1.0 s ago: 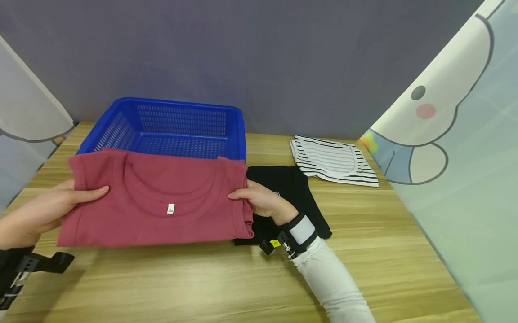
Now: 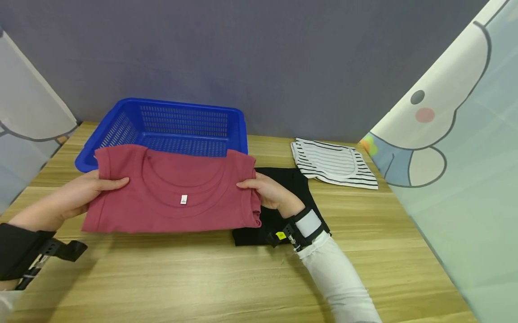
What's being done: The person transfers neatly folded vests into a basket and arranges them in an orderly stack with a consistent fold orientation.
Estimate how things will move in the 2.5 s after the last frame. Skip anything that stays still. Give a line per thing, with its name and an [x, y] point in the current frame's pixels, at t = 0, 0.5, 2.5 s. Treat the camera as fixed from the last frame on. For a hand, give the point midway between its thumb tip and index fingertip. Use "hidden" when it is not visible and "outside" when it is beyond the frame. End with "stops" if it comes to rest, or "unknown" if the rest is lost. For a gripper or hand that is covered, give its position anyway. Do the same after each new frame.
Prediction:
folded dark red vest: [174, 190] [174, 173] hidden
left hand: [121, 178] [121, 158] unknown
right hand: [231, 182] [229, 167] unknown

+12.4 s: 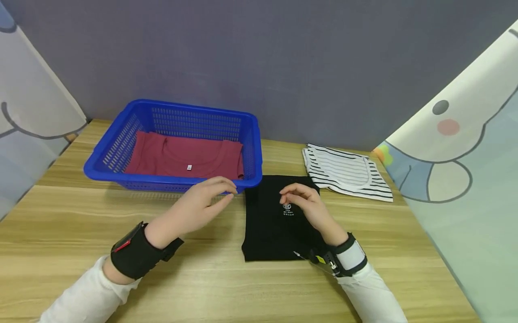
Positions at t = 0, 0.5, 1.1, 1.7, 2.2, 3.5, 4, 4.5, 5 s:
left hand: [233, 198] [240, 212] [250, 205] [258, 201] [255, 200] [252, 199] [257, 204] [260, 199] [270, 200]
right hand: [284, 197] [309, 206] [318, 207] [331, 199] [329, 203] [325, 206] [318, 210] [313, 212] [311, 214]

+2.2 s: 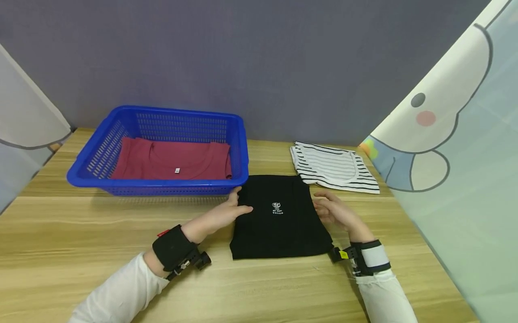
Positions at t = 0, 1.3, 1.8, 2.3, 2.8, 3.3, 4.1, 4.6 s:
left hand: [243, 198] [241, 198] [245, 203] [247, 198] [258, 198] [261, 204] stops
right hand: [316, 198] [313, 201] [307, 206] [301, 208] [299, 209] [301, 206] [303, 205] [306, 203]

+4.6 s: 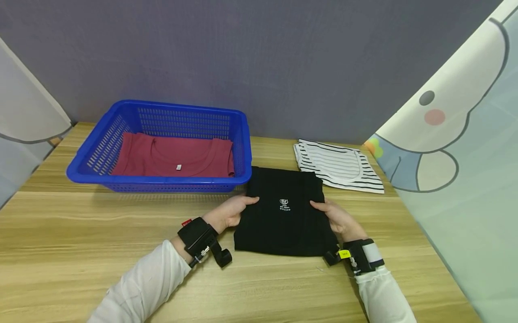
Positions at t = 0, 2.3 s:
left hand: [262, 202] [251, 191]

